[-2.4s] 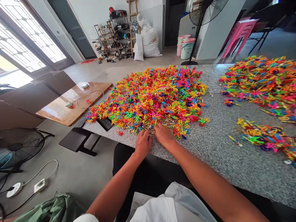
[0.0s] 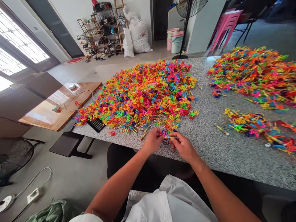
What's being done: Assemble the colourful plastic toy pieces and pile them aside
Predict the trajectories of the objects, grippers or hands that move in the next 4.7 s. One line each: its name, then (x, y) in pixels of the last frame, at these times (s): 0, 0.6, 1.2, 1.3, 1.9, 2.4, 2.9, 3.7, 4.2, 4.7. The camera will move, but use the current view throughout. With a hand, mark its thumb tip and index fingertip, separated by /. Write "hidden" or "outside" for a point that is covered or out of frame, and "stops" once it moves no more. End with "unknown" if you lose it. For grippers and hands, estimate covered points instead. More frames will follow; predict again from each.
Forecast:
green and yellow toy piece: hidden hidden (154, 128) (146, 127) (119, 124) hidden hidden hidden hidden hidden
clear tube with yellow stick: hidden hidden hidden (154, 140) hidden hidden (182, 141) (173, 134) (172, 135) (171, 138)
left hand: (166, 137)/(163, 135) (148, 134)/(148, 132) (153, 130)/(154, 127) (143, 128)/(145, 126) (119, 124)/(117, 121) (172, 132)/(169, 121) (162, 130)/(161, 123) (167, 132)/(166, 132) (166, 132)/(166, 133) (169, 134)/(168, 137)
right hand: (170, 138)/(168, 136) (181, 121)/(180, 121) (157, 128)/(157, 128) (156, 129)/(155, 129) (156, 136)/(159, 133) (173, 143)/(171, 140) (184, 145)/(183, 143) (174, 135)/(174, 135) (175, 135)/(173, 135) (175, 139)/(174, 139)

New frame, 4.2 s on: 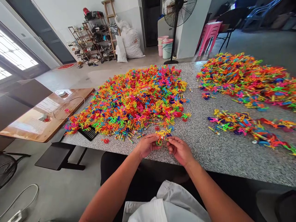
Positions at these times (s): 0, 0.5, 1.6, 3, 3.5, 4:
small heap of assembled colourful toys: (245, 127) (245, 127) (259, 126) outside stops
left hand: (161, 137)/(161, 138) (163, 139)/(162, 141) (163, 142)/(164, 140) (163, 125)/(161, 124) unknown
right hand: (169, 140)/(168, 139) (170, 143)/(169, 143) (206, 122)/(207, 115) (181, 120)/(178, 119) outside unknown

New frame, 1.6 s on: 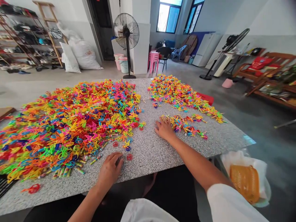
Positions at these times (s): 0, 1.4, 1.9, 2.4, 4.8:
small heap of assembled colourful toys: (184, 125) (200, 125) stops
clear tube with yellow stick: hidden (211, 149) (232, 143) hidden hidden
left hand: (123, 159)/(125, 156) (122, 140)/(121, 139) unknown
right hand: (158, 128)/(159, 122) (139, 130)/(138, 130) (210, 141)/(212, 139) unknown

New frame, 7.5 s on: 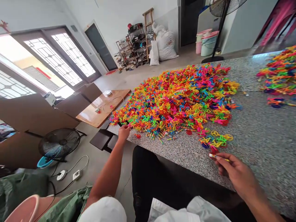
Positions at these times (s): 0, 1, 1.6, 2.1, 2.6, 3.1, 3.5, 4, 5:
clear tube with yellow stick: (218, 158) (178, 152) (182, 155) (184, 157) (187, 159) (174, 141) (172, 137) (181, 142) (185, 159)
pink and red toy piece: (127, 126) (171, 152) (177, 156) (179, 156) (178, 160) (171, 148) (170, 144) (180, 148) (181, 158)
small red plastic ring: hidden (187, 133) (187, 133) (187, 133) (187, 133) (188, 131) (188, 140) (187, 149) (192, 157)
left hand: (133, 126)/(131, 128) (176, 154)/(173, 157) (180, 156)/(179, 159) (182, 157)/(182, 159) (184, 160)/(181, 164) (174, 149)/(173, 149) (177, 146)/(176, 146) (187, 152)/(186, 151) (190, 161)/(190, 158)
right hand: (214, 156)/(215, 155) (180, 150)/(180, 150) (187, 155)/(185, 154) (189, 157)/(187, 155) (188, 161)/(186, 159) (189, 134)/(188, 133) (188, 139)/(186, 140) (191, 150)/(189, 149) (195, 163)/(192, 158)

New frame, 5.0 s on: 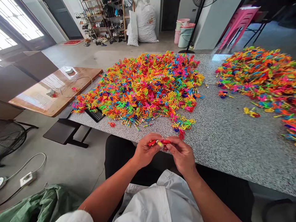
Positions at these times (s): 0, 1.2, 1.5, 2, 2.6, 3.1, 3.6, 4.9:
clear tube with yellow stick: (160, 144) (157, 175) (157, 169) (167, 135) (287, 133) stops
pink and red toy piece: (156, 143) (158, 163) (158, 160) (170, 142) (287, 139) stops
small red plastic ring: (166, 142) (173, 164) (172, 160) (178, 147) hidden hidden hidden hidden
blue, yellow and purple toy piece: hidden hidden hidden hidden hidden (156, 129) (141, 130) (166, 137)
clear tube with yellow stick: hidden hidden hidden hidden hidden hidden (152, 126) (175, 139)
left hand: (163, 145)/(164, 142) (166, 167)/(171, 160) (166, 165)/(170, 158) (174, 147)/(173, 141) (179, 128)/(177, 122) (154, 133)/(153, 126) (144, 130)/(142, 131) (167, 137)/(166, 138)
right hand: (167, 146)/(166, 141) (173, 167)/(172, 162) (172, 164)/(170, 159) (177, 141)/(173, 142) (230, 126)/(227, 126) (162, 123)/(159, 124) (152, 127)/(152, 128) (171, 141)/(171, 138)

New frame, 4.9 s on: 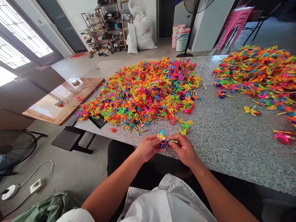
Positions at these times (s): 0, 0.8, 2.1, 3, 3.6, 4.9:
blue, yellow and purple toy piece: (163, 139) (172, 141) hidden (266, 124) (266, 124) hidden
clear tube with yellow stick: (173, 141) (180, 146) hidden hidden hidden hidden
yellow, green and pink toy piece: hidden hidden (137, 136) (154, 136) (229, 128) hidden
clear tube with yellow stick: hidden hidden (150, 127) (163, 138) (237, 133) hidden
green, yellow and red toy piece: hidden hidden (185, 129) (185, 129) (187, 128) (149, 130)
left hand: (164, 139)/(164, 141) (171, 142)/(169, 146) (138, 135)/(137, 136) (156, 137)/(154, 139) (185, 129)/(183, 126) (151, 130)/(151, 131)
right hand: (169, 144)/(169, 141) (177, 148)/(174, 146) (147, 130)/(148, 131) (161, 139)/(161, 137) (235, 132)/(237, 132) (158, 133)/(157, 132)

